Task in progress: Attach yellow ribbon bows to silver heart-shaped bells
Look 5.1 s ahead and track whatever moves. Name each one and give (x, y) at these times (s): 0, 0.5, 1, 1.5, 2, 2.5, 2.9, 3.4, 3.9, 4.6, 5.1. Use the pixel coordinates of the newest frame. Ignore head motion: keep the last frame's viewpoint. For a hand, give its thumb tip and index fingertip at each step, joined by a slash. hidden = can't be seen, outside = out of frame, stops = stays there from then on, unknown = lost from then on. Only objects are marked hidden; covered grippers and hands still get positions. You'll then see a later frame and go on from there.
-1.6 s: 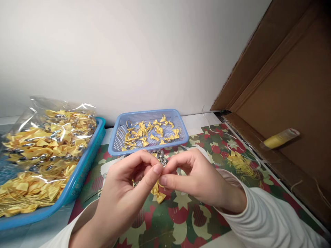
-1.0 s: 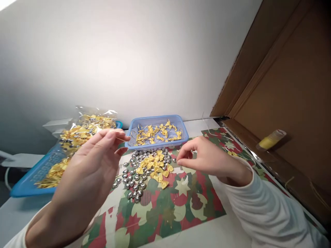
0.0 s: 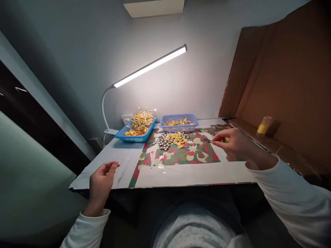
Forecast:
thin yellow thread: (165, 153) (173, 166) (175, 168) (174, 167) (176, 169) (175, 168) (173, 167) (178, 169) stops
left hand: (116, 163)/(116, 164) (121, 175)/(122, 178) (119, 177)/(120, 179) (130, 170)/(131, 168) (136, 158)/(132, 161) (135, 157)/(131, 159) (129, 157)/(126, 160) (161, 200)/(164, 180) (163, 207)/(166, 186) (143, 175)/(140, 177) (141, 171)/(135, 174)
right hand: (212, 143)/(212, 146) (218, 159)/(218, 161) (220, 162)/(222, 164) (221, 162)/(222, 166) (222, 163)/(222, 165) (222, 162)/(222, 166) (222, 162)/(222, 165) (224, 164)/(224, 165) stops

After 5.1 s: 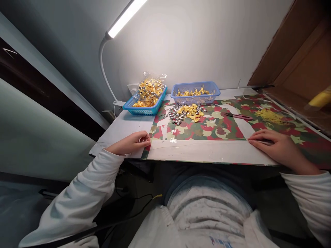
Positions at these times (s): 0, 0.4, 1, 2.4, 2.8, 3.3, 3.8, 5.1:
left hand: (152, 142)/(147, 145) (152, 141)/(147, 145) (154, 145)/(150, 148) (152, 142)/(145, 143) (152, 141)/(145, 142) (152, 140)/(146, 142) (153, 140)/(147, 142) (155, 138)/(154, 140)
right hand: (251, 140)/(251, 142) (250, 140)/(251, 142) (251, 140)/(251, 142) (251, 140)/(251, 141) (250, 138)/(249, 140) (228, 154)/(219, 147) (162, 150)/(160, 143) (153, 140)/(155, 142)

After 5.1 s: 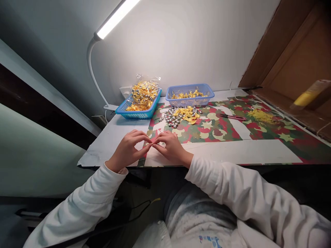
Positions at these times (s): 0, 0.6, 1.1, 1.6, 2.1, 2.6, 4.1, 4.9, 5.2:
thin yellow thread: (192, 144) (192, 144) (192, 145) (192, 145) (156, 144) (186, 147) (182, 145) (179, 148) (178, 148)
left hand: (153, 144)/(151, 146) (150, 142)/(151, 144) (151, 143)/(150, 145) (147, 139)/(145, 142) (139, 142)/(138, 144) (139, 143)/(140, 145) (134, 144)/(133, 147) (117, 148)/(117, 150) (112, 148)/(112, 150)
right hand: (150, 145)/(152, 148) (151, 146)/(153, 148) (151, 146)/(153, 149) (153, 147)/(154, 149) (163, 152)/(163, 143) (241, 148)/(235, 138) (237, 150)/(230, 139) (237, 150)/(230, 142) (237, 150)/(231, 142)

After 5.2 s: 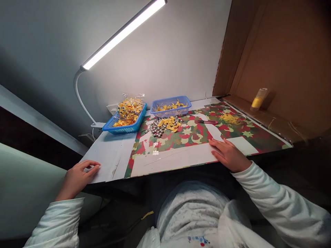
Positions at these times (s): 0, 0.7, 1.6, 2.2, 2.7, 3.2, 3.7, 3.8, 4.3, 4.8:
left hand: (98, 166)/(99, 168) (134, 164)/(131, 163) (135, 172)/(138, 162) (120, 171)/(123, 162) (133, 154)/(133, 157) (102, 164)/(101, 167) (112, 172)/(116, 164) (111, 171)/(113, 163) (154, 175)/(154, 160) (145, 178)/(146, 163)

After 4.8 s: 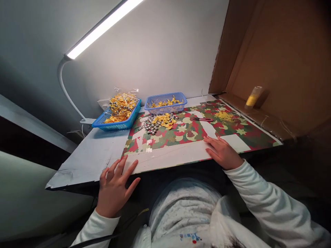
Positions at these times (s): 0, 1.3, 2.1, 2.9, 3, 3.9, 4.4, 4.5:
thin yellow thread: (158, 156) (171, 148) (169, 148) (171, 148) (172, 148) (174, 143) (187, 142) (187, 142)
left hand: (137, 177)/(138, 161) (168, 171)/(166, 150) (168, 172)/(166, 150) (170, 171)/(167, 150) (170, 171)/(166, 150) (169, 153)/(167, 149) (183, 146)/(180, 149) (182, 146)/(180, 150)
right hand: (208, 148)/(202, 141) (214, 145)/(209, 138) (207, 138)/(207, 139) (213, 135)/(212, 139) (213, 135)/(213, 138) (212, 128)/(211, 132) (209, 127)/(209, 131) (209, 127)/(209, 130)

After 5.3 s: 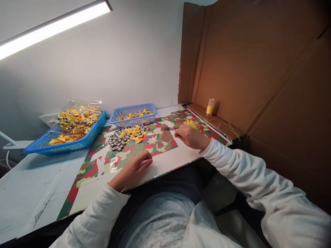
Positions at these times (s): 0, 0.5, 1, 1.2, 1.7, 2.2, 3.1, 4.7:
thin yellow thread: (158, 153) (152, 157) (143, 163) (141, 168) (135, 140) (133, 57) (129, 65) (152, 102)
left hand: (152, 158)/(150, 165) (143, 165)/(141, 171) (124, 176)/(125, 180) (113, 181)/(112, 187) (91, 172)/(91, 186) (110, 144)/(107, 154) (132, 82)/(129, 75) (119, 144)/(109, 155)
right hand: (176, 135)/(176, 139) (178, 143)/(177, 145) (181, 145)/(180, 148) (181, 146)/(180, 149) (169, 114)/(169, 117) (139, 18)/(139, 28) (122, 21)/(126, 26) (191, 28)/(192, 43)

